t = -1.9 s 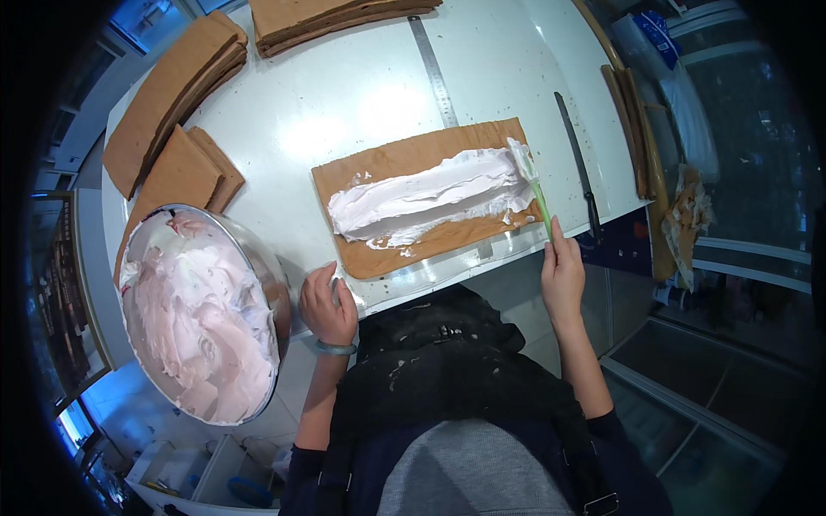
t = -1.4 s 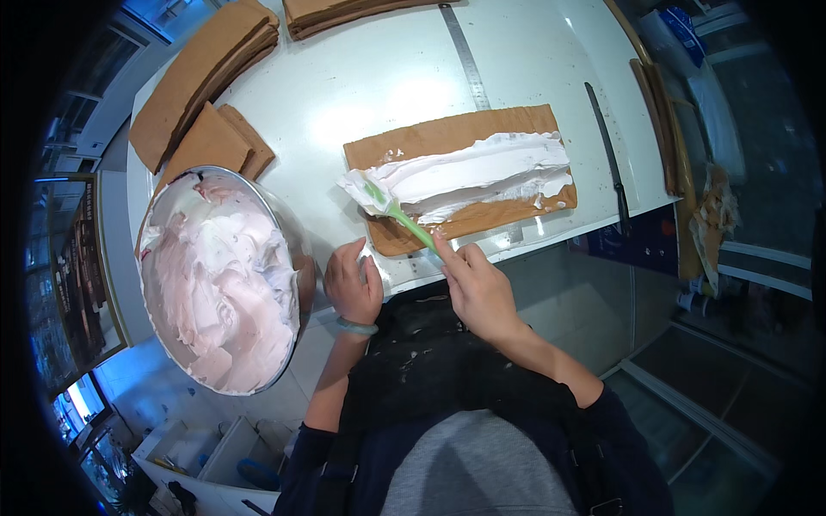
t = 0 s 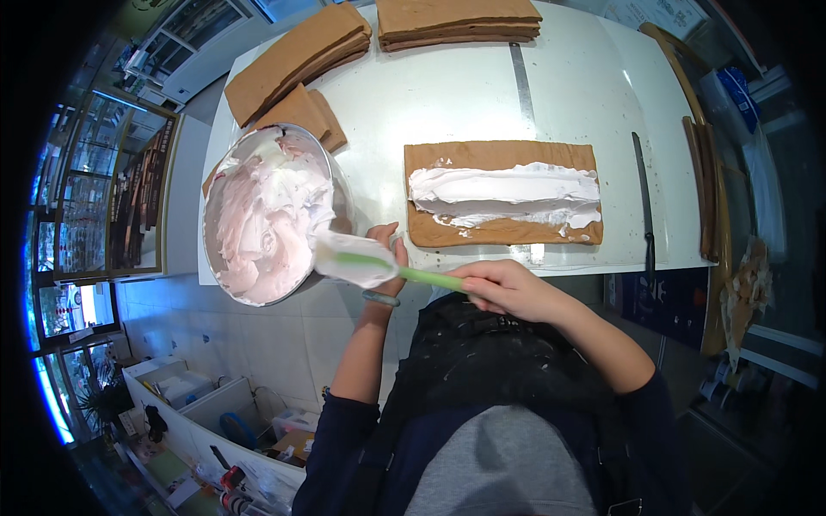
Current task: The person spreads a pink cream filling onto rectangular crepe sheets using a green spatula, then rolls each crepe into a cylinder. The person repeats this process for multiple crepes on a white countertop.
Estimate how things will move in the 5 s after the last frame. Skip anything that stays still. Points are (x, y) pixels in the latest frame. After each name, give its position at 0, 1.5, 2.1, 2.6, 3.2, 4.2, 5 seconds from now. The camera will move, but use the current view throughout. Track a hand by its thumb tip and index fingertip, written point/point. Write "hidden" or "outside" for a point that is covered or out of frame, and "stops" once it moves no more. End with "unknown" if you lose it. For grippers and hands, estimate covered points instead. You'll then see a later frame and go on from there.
green spatula: (398, 271) (546, 243) (602, 234) (448, 252) (582, 172) (349, 238) (450, 236)
right hand: (462, 282)/(440, 275) (576, 280)/(571, 264) (631, 279)/(620, 263) (510, 273)/(489, 271) (622, 185)/(623, 190) (465, 249)/(412, 230) (499, 263)/(492, 242)

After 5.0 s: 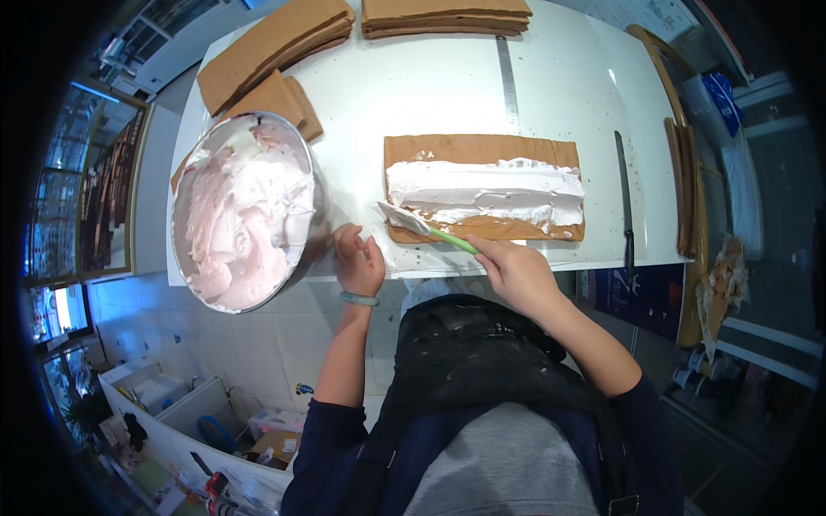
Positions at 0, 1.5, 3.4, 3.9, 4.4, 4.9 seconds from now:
green spatula: (431, 232) (434, 203) (439, 206) (508, 213) (615, 212) (580, 179)
right hand: (482, 260)/(474, 239) (491, 251)/(477, 219) (492, 237)/(461, 220) (565, 277)/(559, 243) (640, 248)/(636, 232) (613, 200)/(609, 203)

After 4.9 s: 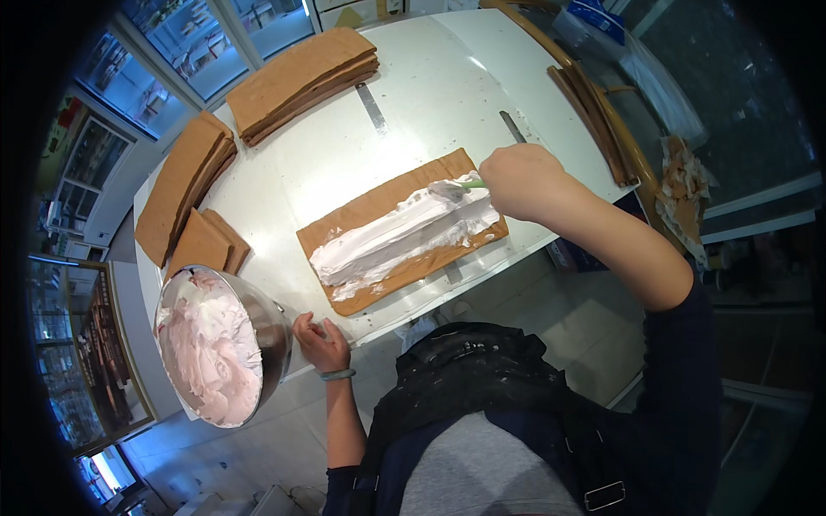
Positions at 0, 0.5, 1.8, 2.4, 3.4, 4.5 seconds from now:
green spatula: (467, 186) (459, 186) (365, 293) (523, 219) (205, 272) (245, 340)
left hand: (325, 322)/(310, 313) (329, 322)/(313, 313) (326, 319)/(309, 311) (322, 321)/(308, 312) (332, 312)/(315, 304) (335, 308)/(329, 298)
right hand: (507, 188)/(507, 191) (493, 186)/(495, 190) (424, 293)/(406, 279) (571, 231)/(562, 221) (239, 240)/(243, 229) (518, 217)/(513, 215)

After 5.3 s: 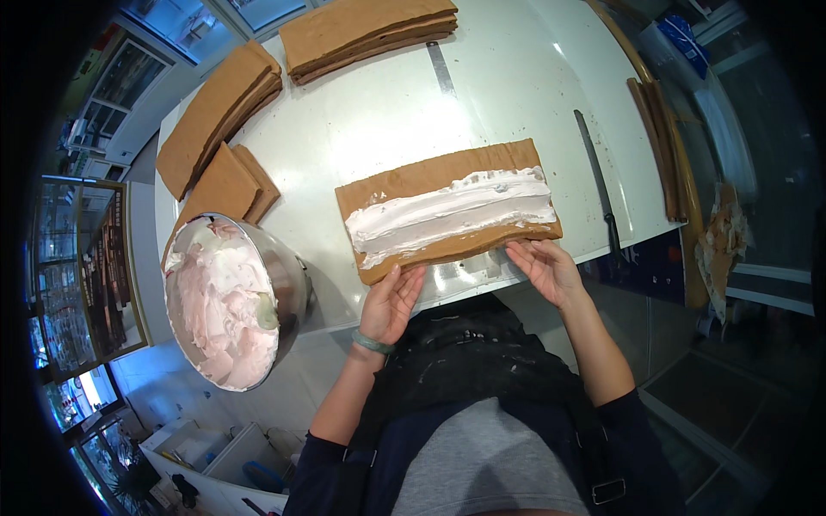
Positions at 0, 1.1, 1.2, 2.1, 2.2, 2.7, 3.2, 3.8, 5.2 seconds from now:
brown crepe sheet with cream filling: (449, 212) (442, 182) (442, 182) (438, 188) (438, 188) (446, 183) (450, 184) (441, 167) (410, 166)
left hand: (392, 265)/(407, 262) (441, 217)/(425, 162) (435, 217)/(424, 160) (422, 223)/(409, 169) (427, 225)/(412, 167) (457, 215)/(447, 156) (453, 218)/(446, 158) (450, 189)/(431, 155) (384, 188)/(368, 179)
right hand: (532, 241)/(520, 233) (474, 209)/(449, 157) (478, 208)/(449, 157) (469, 211)/(435, 162) (468, 211)/(435, 161) (481, 217)/(461, 157) (502, 207)/(488, 154) (483, 187)/(450, 136) (372, 192)/(352, 171)

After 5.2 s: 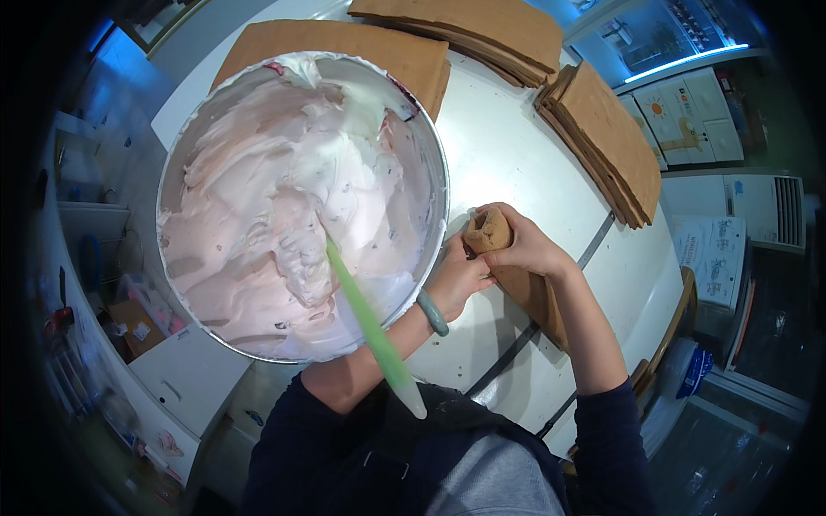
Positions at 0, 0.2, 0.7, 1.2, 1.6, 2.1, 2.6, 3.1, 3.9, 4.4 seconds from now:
brown crepe sheet with cream filling: (516, 275) (513, 273) (525, 283) (522, 283) (554, 305) (558, 309) (524, 290) (519, 283) (514, 272) (538, 296)
left hand: (487, 265)/(476, 232) (474, 262)/(470, 232) (494, 289)/(534, 248) (501, 304)/(549, 261) (540, 351)/(589, 310) (542, 338)/(573, 318) (512, 312)/(555, 288) (489, 276)/(536, 255) (451, 244)/(488, 217) (509, 313)/(578, 274)
right hand: (481, 260)/(481, 216) (474, 256)/(481, 204) (512, 316)/(547, 269) (519, 316)/(559, 281) (529, 373)/(547, 369) (523, 373)/(532, 373) (543, 363)/(567, 358) (520, 322)/(560, 276) (506, 297)/(533, 249) (586, 385)/(607, 384)

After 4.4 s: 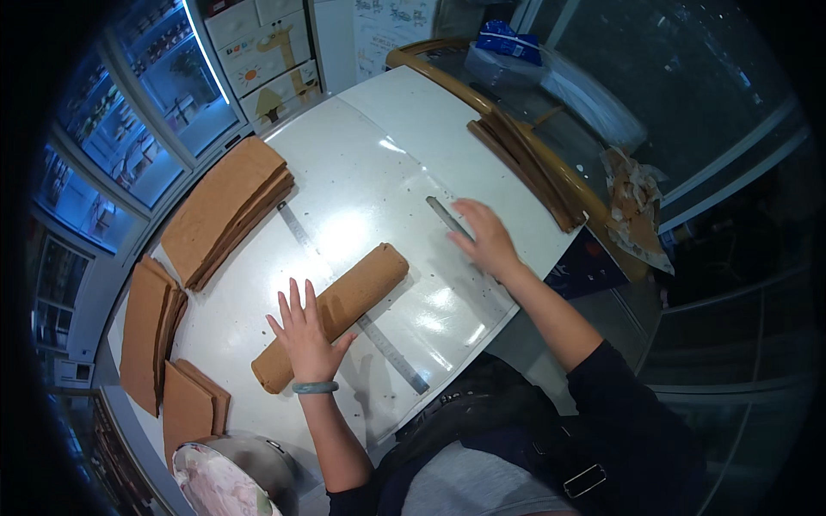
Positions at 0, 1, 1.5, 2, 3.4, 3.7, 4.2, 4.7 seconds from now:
long black-handled knife: (462, 232) (462, 232) (462, 232) (462, 232) (484, 273) (576, 264) (590, 181) hidden
brown baking liner sheet: (527, 170) (597, 143) (498, 139) (434, 199) (415, 172) (419, 170) (421, 181) (421, 181)
left hand: (348, 340)/(303, 282) (515, 159)/(475, 170) (456, 141)/(473, 131) (398, 234)/(411, 236) (407, 252)/(418, 250) (410, 256)/(425, 246) (482, 298)/(485, 293) (317, 376)/(279, 324)
right hand: (453, 239)/(458, 209) (638, 104)/(631, 104) (574, 175)/(569, 172) (474, 165)/(469, 149) (507, 303)/(496, 274) (621, 279)/(601, 264) (592, 213)/(601, 198) (399, 298)/(360, 263)

